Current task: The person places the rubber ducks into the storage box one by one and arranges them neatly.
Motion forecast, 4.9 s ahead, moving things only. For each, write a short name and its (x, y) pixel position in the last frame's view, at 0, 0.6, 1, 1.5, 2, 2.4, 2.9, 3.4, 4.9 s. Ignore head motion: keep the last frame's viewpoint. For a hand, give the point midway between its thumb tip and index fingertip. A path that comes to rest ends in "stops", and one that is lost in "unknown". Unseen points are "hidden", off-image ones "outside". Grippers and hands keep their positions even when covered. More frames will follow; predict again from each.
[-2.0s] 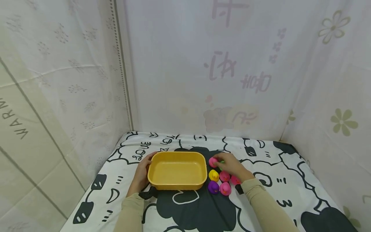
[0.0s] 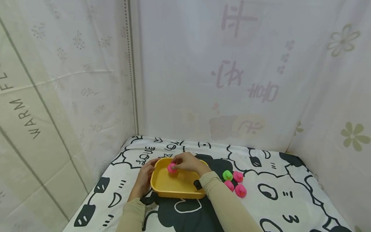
right hand: (167, 167) (164, 170) (162, 171) (164, 168) (199, 162) (227, 171) (226, 174) stops

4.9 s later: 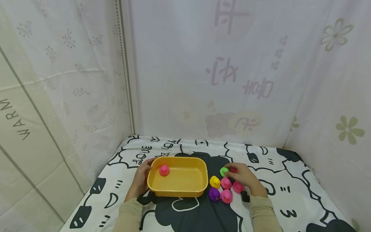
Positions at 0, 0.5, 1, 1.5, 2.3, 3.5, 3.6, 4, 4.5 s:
green rubber duck: (224, 172) (219, 168) (203, 159) (191, 159) (178, 162) (174, 173) stops
right hand: (221, 172) (216, 167) (200, 159) (187, 157) (173, 160) (168, 173) (168, 173) (168, 172) (167, 169)

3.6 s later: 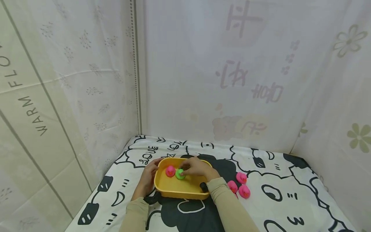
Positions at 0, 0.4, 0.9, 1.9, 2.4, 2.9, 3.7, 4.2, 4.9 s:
right hand: (175, 174) (174, 172) (174, 169) (193, 164) (205, 164) (229, 164) (239, 174) stops

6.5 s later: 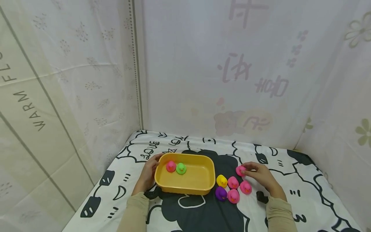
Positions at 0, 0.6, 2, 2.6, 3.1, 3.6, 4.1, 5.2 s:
pink rubber duck: (241, 171) (234, 166) (192, 167) (191, 171) stops
right hand: (238, 170) (232, 165) (186, 166) (186, 172) (183, 167) (189, 161) (209, 163) (221, 178)

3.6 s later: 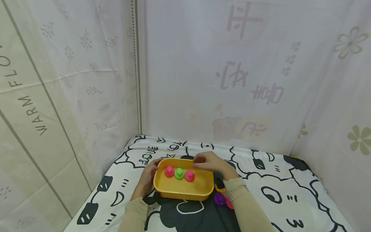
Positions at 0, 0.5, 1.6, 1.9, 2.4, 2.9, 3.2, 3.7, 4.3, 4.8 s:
right hand: (188, 166) (208, 167) (220, 183) (219, 183) (219, 185) stops

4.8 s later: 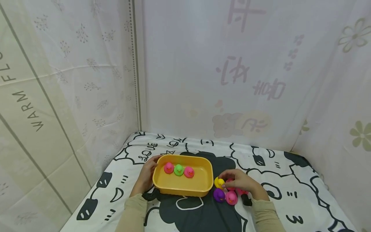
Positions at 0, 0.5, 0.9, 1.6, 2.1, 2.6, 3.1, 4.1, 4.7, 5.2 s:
yellow rubber duck: (219, 183) (219, 183) (219, 182) (219, 172) (213, 167) (201, 167) (198, 172) stops
right hand: (218, 184) (217, 184) (216, 182) (217, 172) (211, 166) (197, 167) (192, 172) stops

